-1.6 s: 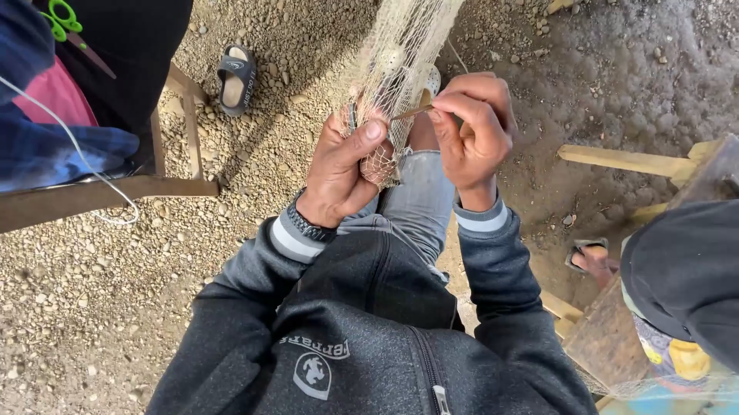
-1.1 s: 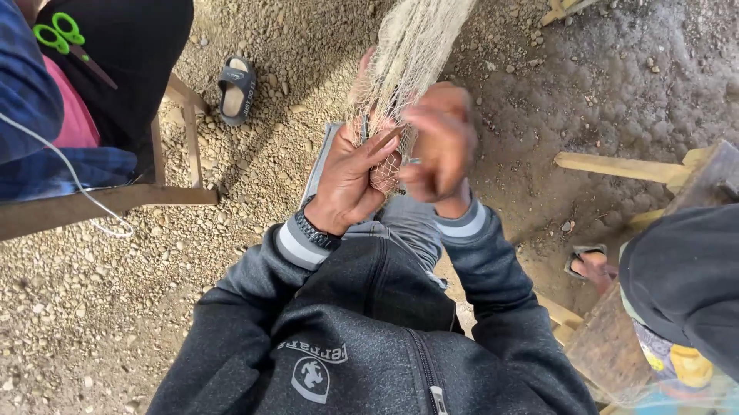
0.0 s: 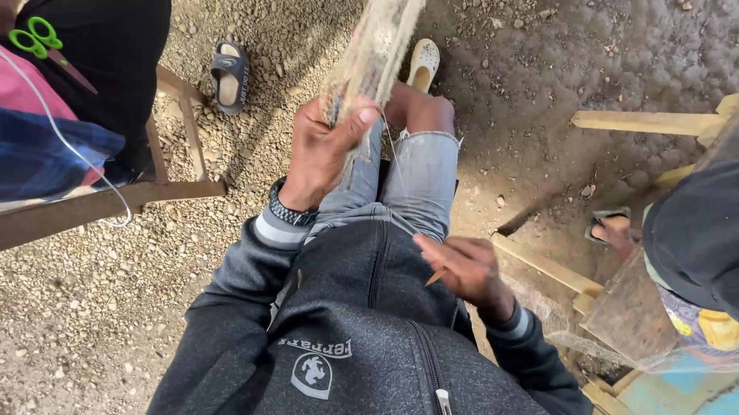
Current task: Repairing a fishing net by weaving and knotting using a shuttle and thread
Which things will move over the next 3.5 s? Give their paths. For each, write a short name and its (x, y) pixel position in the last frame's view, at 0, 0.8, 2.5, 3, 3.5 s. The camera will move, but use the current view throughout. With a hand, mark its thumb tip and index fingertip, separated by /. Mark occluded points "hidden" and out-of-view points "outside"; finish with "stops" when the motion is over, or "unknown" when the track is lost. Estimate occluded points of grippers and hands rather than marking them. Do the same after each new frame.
pale mesh fishing net: (369, 63) (343, 63) (359, 56) (323, 28) (365, 39)
wooden netting shuttle with thread: (439, 276) (376, 109) hidden hidden hidden
left hand: (378, 110)/(375, 113) (336, 102)/(333, 105) (362, 128)/(352, 114) (346, 83)/(336, 75) (359, 81)/(368, 58)
right hand: (427, 260)/(413, 238) (385, 101)/(390, 98) unknown

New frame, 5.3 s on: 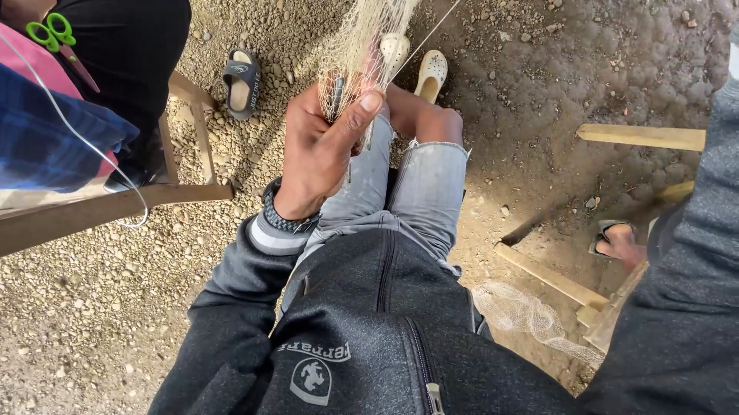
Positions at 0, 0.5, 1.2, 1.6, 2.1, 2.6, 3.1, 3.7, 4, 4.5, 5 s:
pale mesh fishing net: (364, 55) (361, 53) (373, 50) (373, 52) (359, 56) (340, 69) (320, 62) (328, 74) (333, 74) (356, 62) (341, 74)
wooden netting shuttle with thread: hidden hidden (528, 257) (633, 212) (524, 280) (418, 346) (390, 247) (356, 129) (358, 129) hidden hidden
left hand: (372, 100)/(349, 130) (377, 100)/(340, 128) (390, 101)/(382, 126) (381, 100)/(356, 126) (367, 109)/(352, 130) (348, 144)/(340, 126) (309, 133)/(314, 123) (317, 121)/(321, 126) (334, 126)/(331, 123) (347, 122)/(354, 112) (332, 133)/(303, 156)

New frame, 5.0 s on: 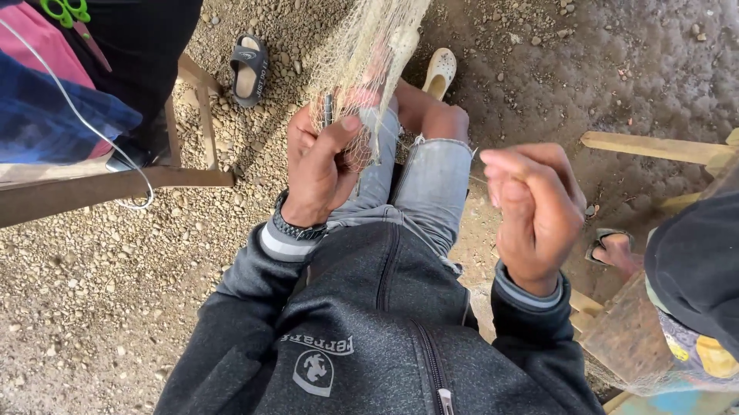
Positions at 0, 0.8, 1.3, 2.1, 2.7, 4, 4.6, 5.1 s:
pale mesh fishing net: (365, 63) (385, 68) (356, 36) (354, 44) (361, 49) (397, 61) (429, 45) (426, 36)
wooden netting shuttle with thread: hidden (642, 250) (416, 71) (405, 93) (398, 94) (703, 241) (557, 240) (406, 239)
left hand: (352, 123)/(320, 145) (386, 131)/(367, 128) (348, 105)/(342, 108) (357, 108)/(350, 105) (362, 116)/(356, 114) (382, 110)/(393, 114) (413, 99)/(408, 92) (422, 110)/(417, 123)
right hand: (520, 187)/(491, 159) (578, 194)/(595, 190) (422, 76)/(421, 68) (405, 90)/(411, 87) (408, 94)/(407, 96) outside/(716, 301) (504, 216)/(488, 207) (430, 237)/(395, 197)

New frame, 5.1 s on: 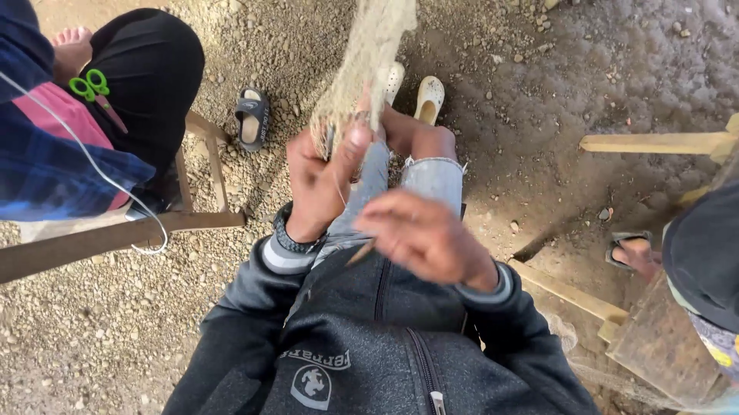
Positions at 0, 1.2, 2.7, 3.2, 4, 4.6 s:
pale mesh fishing net: (364, 69) (342, 65) (323, 66) stops
wooden netting shuttle with thread: (367, 248) (499, 227) (408, 191) (399, 208) (393, 216) (392, 220)
left hand: (370, 131)/(370, 143) (355, 122)/(340, 96) (303, 82)/(321, 71) (305, 82)/(320, 71) (301, 83)/(319, 77) (303, 88)/(319, 84)
right hand: (388, 243)/(356, 211) (500, 235)/(473, 210) (380, 194)/(372, 180) (374, 209)/(364, 193) (368, 216)/(357, 203) (369, 219)/(357, 205)

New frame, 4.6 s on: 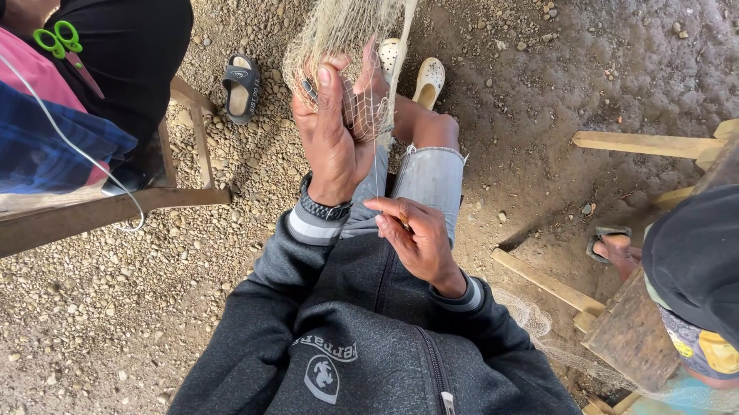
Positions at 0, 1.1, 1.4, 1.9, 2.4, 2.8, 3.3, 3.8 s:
pale mesh fishing net: (350, 55) (352, 57) (352, 58) (340, 70) (367, 69) (381, 78) (380, 76) (389, 68)
wooden netting shuttle with thread: (405, 220) (394, 224) (397, 223) (441, 236) (325, 325) (441, 98) (405, 110) (381, 124)
left hand: (323, 73)/(341, 69) (319, 80)/(338, 76) (323, 83)/(341, 84) (351, 113)/(343, 116) (390, 127)/(374, 133) (376, 119)/(377, 106) (378, 124)/(374, 117) (392, 129)/(387, 100)
right hand: (381, 218)/(368, 202) (375, 221)/(360, 206) (378, 219)/(365, 204) (419, 225)/(411, 209) (337, 317)/(308, 267) (457, 89)/(456, 81) (418, 108)/(420, 98) (391, 135)/(381, 101)

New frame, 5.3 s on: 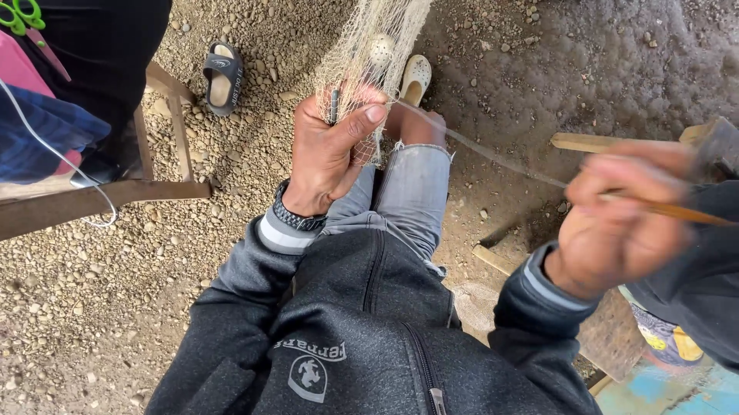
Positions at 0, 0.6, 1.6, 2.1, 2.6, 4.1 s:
pale mesh fishing net: (372, 60) (376, 78) (355, 65) (323, 50) (345, 66) (384, 54)
wooden netting shuttle with thread: (658, 207) (433, 264) (386, 109) (604, 66) (652, 84) (431, 79)
left hand: (378, 108)/(378, 103) (378, 113)/(377, 119) (353, 115)/(345, 114) (329, 88)/(312, 117) (357, 116)/(346, 111) (367, 109)/(368, 110)
right hand: (631, 200)/(596, 164) (425, 243)/(407, 220) (389, 124)/(387, 96) (656, 118)/(646, 83) (698, 69)/(678, 92) (446, 66)/(444, 66)

